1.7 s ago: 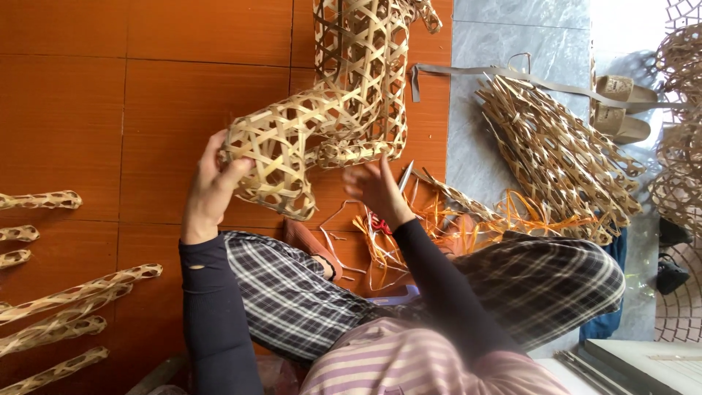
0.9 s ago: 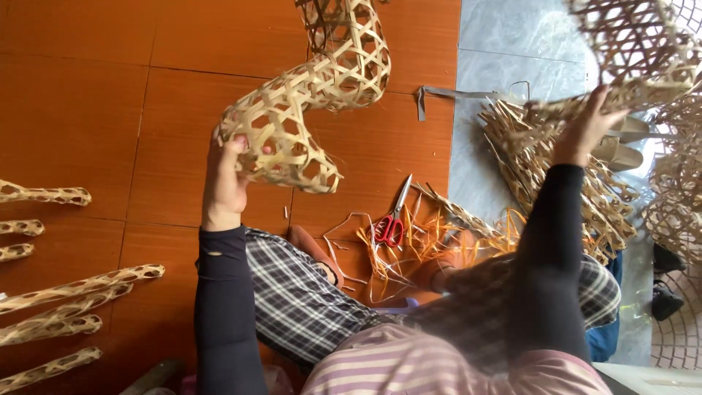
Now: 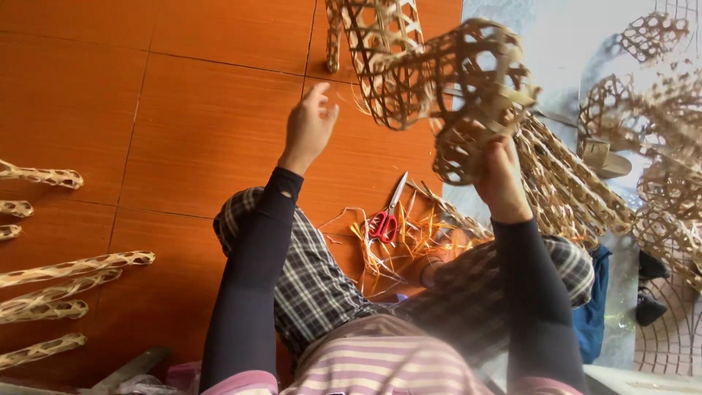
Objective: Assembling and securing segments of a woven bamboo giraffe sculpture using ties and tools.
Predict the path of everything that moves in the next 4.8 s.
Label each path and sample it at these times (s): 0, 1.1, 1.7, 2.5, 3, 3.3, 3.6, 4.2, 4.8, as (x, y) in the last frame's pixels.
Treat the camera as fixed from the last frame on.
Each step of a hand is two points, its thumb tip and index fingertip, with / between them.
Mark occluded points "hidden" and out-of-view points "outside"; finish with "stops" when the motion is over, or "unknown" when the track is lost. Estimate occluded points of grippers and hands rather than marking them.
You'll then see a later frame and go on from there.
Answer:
woven bamboo giraffe with neck and head: (433, 77) (474, 79) (373, 80) (379, 96) (384, 91) (371, 87) (343, 64) (257, 37) (262, 31)
red-handled scissors: (386, 217) (386, 217) (386, 217) (386, 217) (386, 217) (386, 217) (386, 217) (382, 212) (388, 193)
left hand: (337, 104)/(327, 83) (345, 185)/(339, 169) (360, 122)/(348, 86) (355, 112)/(344, 85) (371, 116)/(366, 89) (356, 132)/(334, 60) (340, 102)/(312, 55) (234, 85)/(233, 65) (246, 82)/(249, 65)
right hand: (497, 142)/(474, 112) (558, 143)/(542, 128) (393, 166)/(417, 103) (416, 113)/(355, 72) (423, 75)/(348, 46) (390, 65)/(332, 27) (409, 91)/(439, 15) (371, 227)/(381, 221) (377, 195)/(377, 195)

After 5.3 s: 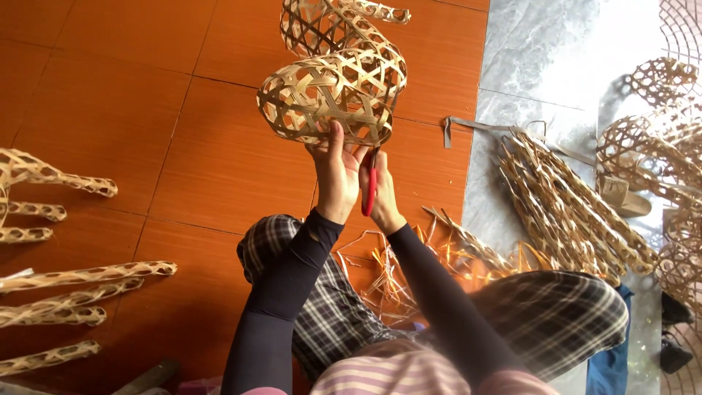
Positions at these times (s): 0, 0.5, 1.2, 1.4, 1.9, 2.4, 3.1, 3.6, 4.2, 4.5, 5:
woven bamboo giraffe with neck and head: (346, 75) (346, 82) (363, 85) (366, 85) (380, 86) (381, 88) (388, 90) (429, 115) (426, 120) (423, 122) (437, 127)
red-handled scissors: (372, 167) (387, 176) (402, 174) (403, 176) (404, 179) (403, 177) (409, 183) (396, 255) (408, 260) stops
left hand: (336, 127)/(334, 111) (348, 135)/(320, 119) (370, 140)/(345, 125) (371, 139)/(348, 122) (376, 142)/(356, 118) (377, 145)/(369, 128) (376, 140)/(351, 114) (416, 170)/(386, 112) (414, 171)/(389, 113) (408, 173)/(388, 114) (403, 168)/(391, 112)
right hand: (363, 165)/(368, 157) (380, 168)/(384, 162) (390, 174)/(395, 157) (389, 176)/(396, 150) (391, 178)/(393, 155) (392, 174)/(400, 155) (398, 176)/(399, 167) (393, 242)/(390, 238) (430, 194)/(431, 191) (473, 167)/(452, 164) (465, 188)/(444, 157)

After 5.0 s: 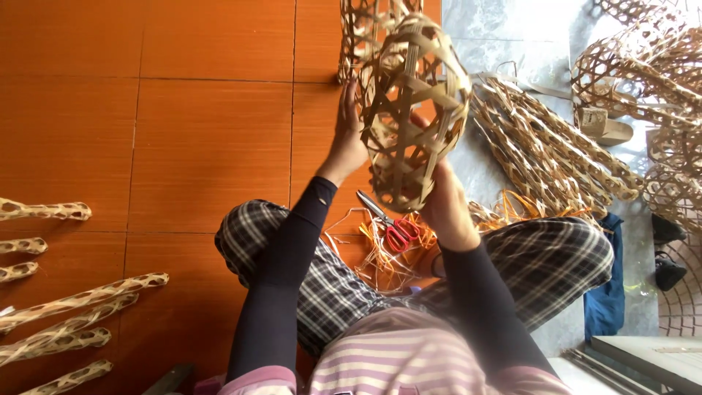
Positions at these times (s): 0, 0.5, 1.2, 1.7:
woven bamboo giraffe with neck and head: (404, 88) (362, 84) (341, 89) (311, 94)
left hand: (380, 137)/(355, 80) (340, 161)/(339, 133) (358, 146)/(327, 111) (334, 169)/(281, 121)
right hand: (438, 148)/(413, 119) (393, 143)/(363, 121) (354, 189)/(340, 149) (471, 150)/(499, 110)

